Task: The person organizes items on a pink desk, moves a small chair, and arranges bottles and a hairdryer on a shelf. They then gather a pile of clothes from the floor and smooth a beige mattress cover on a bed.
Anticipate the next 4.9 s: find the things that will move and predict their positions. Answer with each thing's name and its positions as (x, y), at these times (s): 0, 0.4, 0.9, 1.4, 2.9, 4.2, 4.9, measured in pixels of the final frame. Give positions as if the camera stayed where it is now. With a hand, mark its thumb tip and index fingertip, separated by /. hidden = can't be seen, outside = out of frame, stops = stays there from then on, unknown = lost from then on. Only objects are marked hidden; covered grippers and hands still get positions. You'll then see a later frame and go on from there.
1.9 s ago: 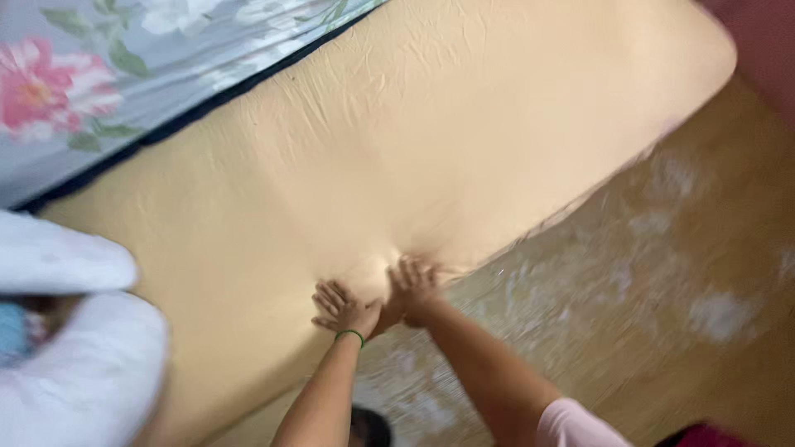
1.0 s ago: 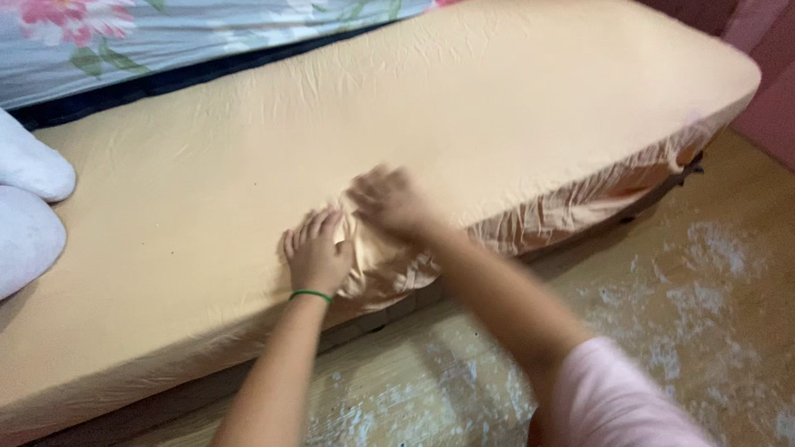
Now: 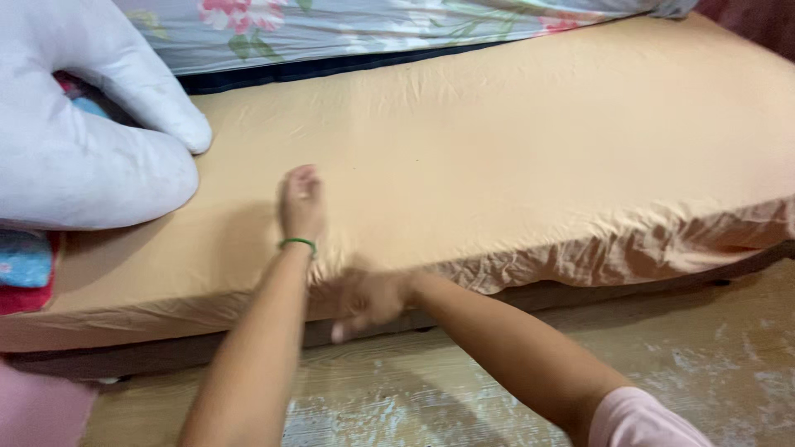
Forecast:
beige mattress cover: (404, 180) (365, 190) (338, 184) (366, 177) (437, 201) (444, 183) (507, 169)
left hand: (318, 182)/(311, 171) (249, 246)/(216, 231) (190, 245)/(197, 231) (227, 242)/(216, 228) (454, 312)/(440, 297) (507, 297)/(518, 285) (580, 296)/(581, 263)
right hand: (350, 283)/(347, 286) (416, 164)/(442, 139) (285, 223)/(291, 193) (331, 236)/(322, 215) (516, 292)/(518, 278) (565, 299)/(567, 286) (587, 283)/(589, 260)

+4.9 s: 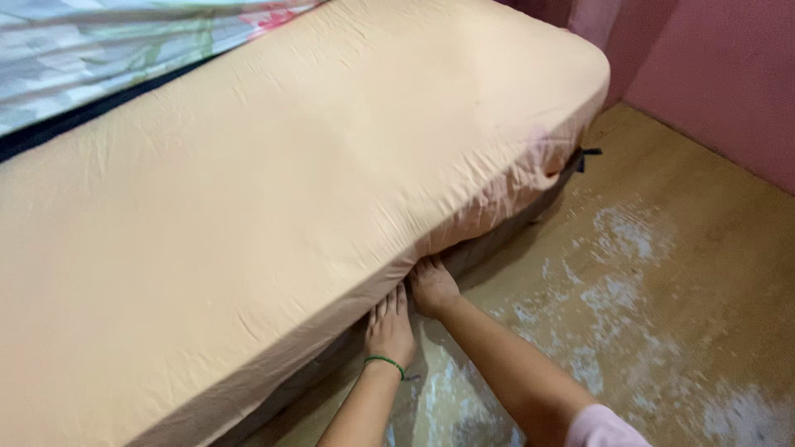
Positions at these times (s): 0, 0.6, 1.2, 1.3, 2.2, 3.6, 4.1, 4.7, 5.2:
beige mattress cover: (286, 205) (290, 190) (291, 202) (273, 211) (241, 197) (220, 207) stops
gray floral bed sheet: (112, 47) (112, 47) (112, 47) (112, 47) (112, 47) (112, 47) (112, 47) (112, 47) (36, 117)
left hand: (403, 317)/(395, 281) (407, 314)/(393, 282) (418, 318)/(400, 282) (425, 309)/(408, 274) (197, 274)/(176, 243) unknown
right hand: (412, 295)/(410, 266) (456, 239)/(462, 216) (471, 248)/(467, 240) (419, 267)/(419, 236) (302, 235)/(302, 191) unknown

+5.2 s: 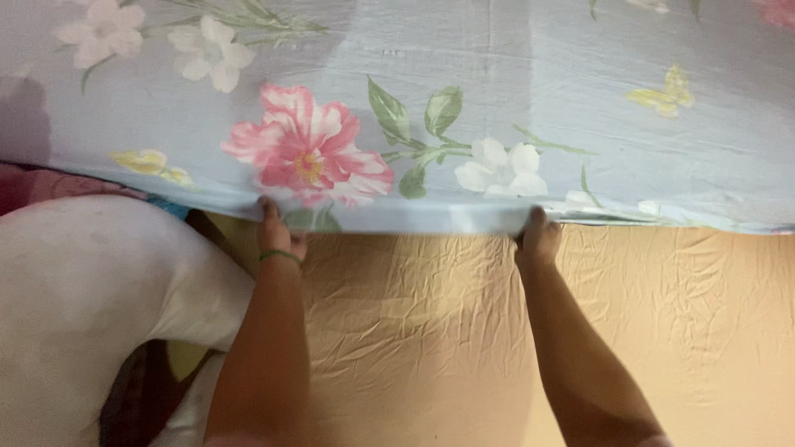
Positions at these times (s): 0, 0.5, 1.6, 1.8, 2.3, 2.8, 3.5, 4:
gray floral bed sheet: (410, 112) (423, 117) outside stops
left hand: (261, 197)/(284, 195) (292, 244)/(298, 255) (315, 311)/(331, 310) (290, 405)/(326, 383) outside unknown
right hand: (532, 210)/(530, 210) (530, 266)/(529, 275) (513, 353)/(527, 319) (541, 436)/(537, 394) outside outside unknown

